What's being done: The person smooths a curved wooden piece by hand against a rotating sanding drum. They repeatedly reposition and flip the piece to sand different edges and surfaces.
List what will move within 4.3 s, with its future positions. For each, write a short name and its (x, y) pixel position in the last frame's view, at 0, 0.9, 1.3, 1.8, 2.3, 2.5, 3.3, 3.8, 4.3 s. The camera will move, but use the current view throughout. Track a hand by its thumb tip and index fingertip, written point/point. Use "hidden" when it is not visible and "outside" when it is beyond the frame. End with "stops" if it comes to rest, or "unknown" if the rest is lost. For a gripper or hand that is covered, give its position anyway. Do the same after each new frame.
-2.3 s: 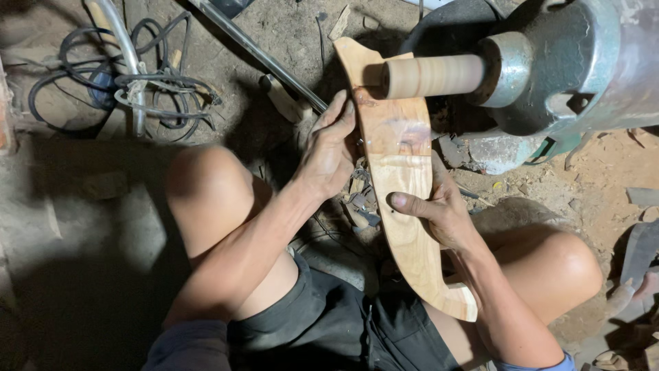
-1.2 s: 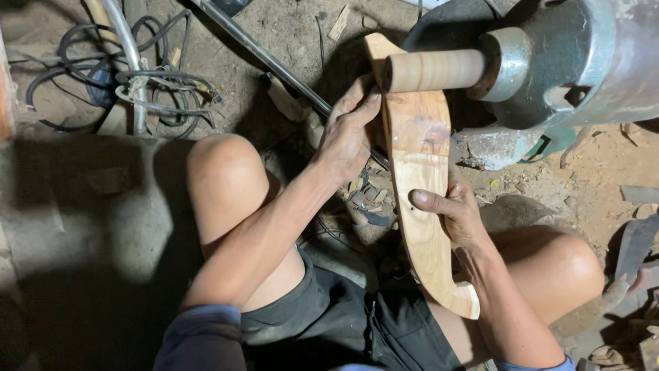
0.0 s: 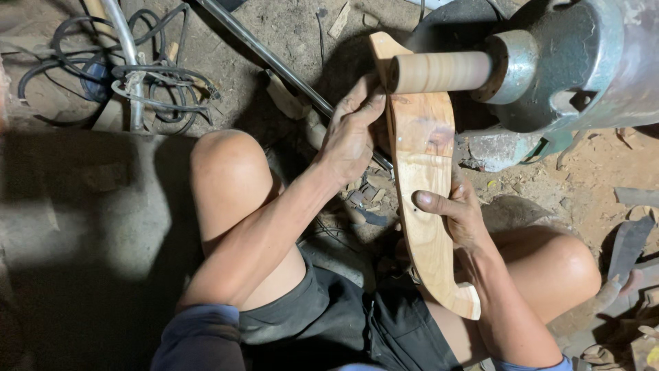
curved wooden knife sheath: (425, 173) (397, 170) (408, 170) (397, 170) (408, 172) (417, 173) (407, 175) (353, 191) (360, 194)
left hand: (385, 95)/(390, 69) (344, 96)/(342, 73) (357, 93)/(359, 71) (343, 95)/(348, 73) (358, 94)/(363, 73) (371, 95)/(377, 73) (358, 97)/(364, 76) (329, 120)/(323, 97) (320, 111)/(335, 99)
right hand: (416, 198)/(416, 155) (388, 195)/(395, 139) (399, 194)/(407, 144) (391, 195)/(397, 140) (400, 195)/(407, 143) (410, 197)/(419, 144) (400, 198)/(407, 142) (344, 217)/(356, 165) (352, 212)/(368, 161)

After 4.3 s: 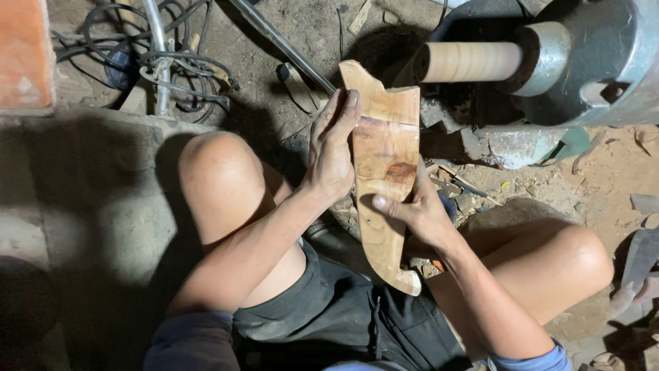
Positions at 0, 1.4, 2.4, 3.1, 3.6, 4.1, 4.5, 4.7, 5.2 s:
curved wooden knife sheath: (384, 183) (430, 176) (437, 194) (438, 203) (433, 194) (431, 209) (429, 185) (429, 192) (434, 186)
left hand: (351, 98)/(365, 87) (392, 90)/(405, 79) (414, 104)/(429, 81) (415, 111)/(428, 92) (408, 99)/(415, 83) (409, 117)/(424, 94) (400, 93)/(405, 68) (400, 100)/(406, 76) (413, 94)/(423, 64)
right hand: (375, 202)/(391, 153) (423, 169)/(423, 135) (432, 187)/(436, 157) (435, 196)/(438, 162) (432, 185)/(436, 150) (426, 200)/(429, 168) (425, 176)/(428, 142) (424, 185)/(431, 154) (429, 180)/(433, 147)

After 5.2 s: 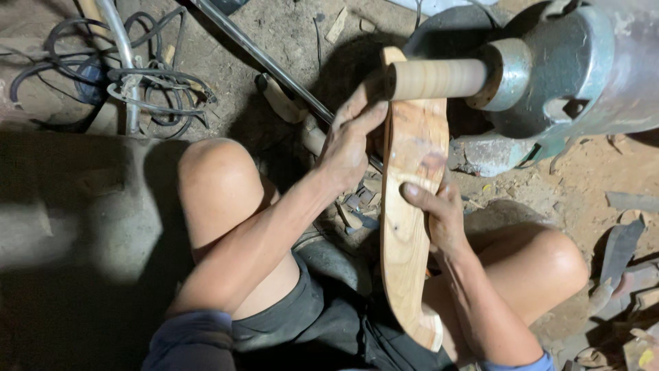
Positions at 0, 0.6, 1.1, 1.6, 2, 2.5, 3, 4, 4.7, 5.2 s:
curved wooden knife sheath: (411, 194) (411, 189) (405, 223) (404, 189) (401, 193) (399, 205) (385, 217) (394, 172) (398, 164) (400, 164)
left hand: (385, 103)/(394, 72) (385, 99)/(393, 72) (376, 127)/(389, 110) (362, 91)/(357, 71) (359, 91)/(369, 74) (349, 105)/(347, 88) (344, 127)/(353, 115) (393, 95)/(405, 89) (392, 85)/(404, 85) (394, 92)/(405, 92)
right hand: (406, 189)/(410, 153) (406, 182)/(411, 150) (398, 215)/(407, 184) (396, 182)/(403, 144) (392, 183)/(400, 146) (386, 191)/(392, 153) (375, 216)/(390, 179) (383, 174)/(402, 118) (385, 170)/(408, 104) (390, 171)/(406, 112)

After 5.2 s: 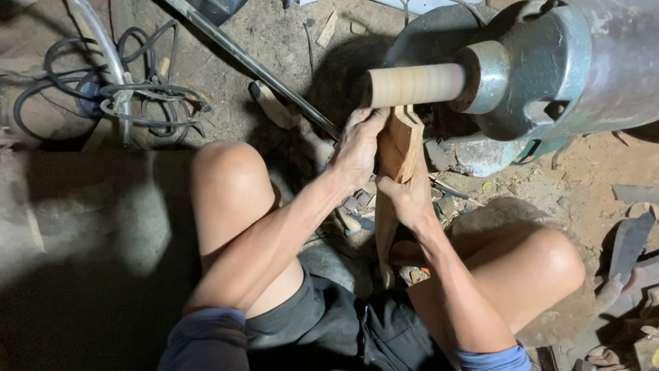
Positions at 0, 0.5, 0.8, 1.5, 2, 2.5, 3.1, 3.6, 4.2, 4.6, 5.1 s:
curved wooden knife sheath: (392, 177) (388, 186) (389, 184) (390, 174) (389, 179) (394, 195) (411, 175) (414, 176) (406, 204) (393, 205) (391, 212)
left hand: (384, 105)/(395, 104) (377, 110)/(390, 107) (377, 120)/(382, 105) (377, 104)/(388, 104) (378, 107)/(390, 105) (384, 127)/(386, 111) (398, 104)/(415, 102) (401, 106)/(419, 105) (401, 150)/(398, 129) (402, 159)/(406, 140) (396, 148)/(405, 146)
right hand: (382, 185)/(397, 125) (376, 194)/(392, 135) (370, 197)/(392, 141) (374, 179)/(383, 131) (374, 187)/(389, 128) (379, 207)/(389, 148) (394, 179)/(408, 129) (396, 182)/(413, 132) (391, 219)/(399, 181) (417, 198)/(407, 172) (406, 197)/(395, 170)

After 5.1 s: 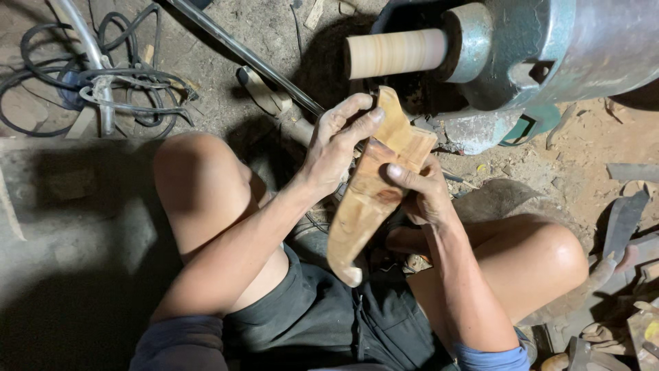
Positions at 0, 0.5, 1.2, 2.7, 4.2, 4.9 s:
curved wooden knife sheath: (377, 185) (379, 153) (374, 141) (377, 122) (354, 134) (367, 141)
left hand: (380, 118)/(389, 116) (383, 113)/(399, 102) (377, 83)/(397, 78) (360, 76)/(373, 72) (347, 73)/(362, 64) (346, 84)/(368, 71)
right hand: (392, 169)/(381, 145) (363, 164)/(376, 129) (370, 145)/(380, 115) (363, 118)/(376, 83) (346, 122)/(351, 88) (344, 153)/(367, 93)

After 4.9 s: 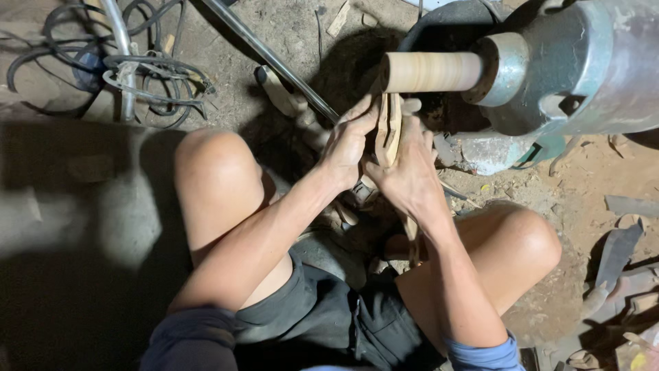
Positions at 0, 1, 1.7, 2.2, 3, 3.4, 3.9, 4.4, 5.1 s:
curved wooden knife sheath: (392, 160) (389, 136) (383, 162) (357, 167) (352, 175) (374, 194) (386, 192) (385, 183) (362, 170)
left hand: (379, 101)/(401, 90) (383, 91)/(401, 86) (389, 122)/(402, 105) (385, 98)/(390, 80) (385, 103)/(395, 83) (385, 132)/(381, 112) (393, 117)/(398, 99) (391, 91)/(399, 78) (346, 58)/(346, 54)
right hand: (367, 169)/(397, 112) (371, 146)/(408, 105) (381, 171)/(383, 151) (380, 140)/(372, 128) (375, 150)/(369, 132) (407, 141)/(388, 133) (405, 131)/(387, 145) (408, 111)/(387, 130) (361, 205)/(361, 168)

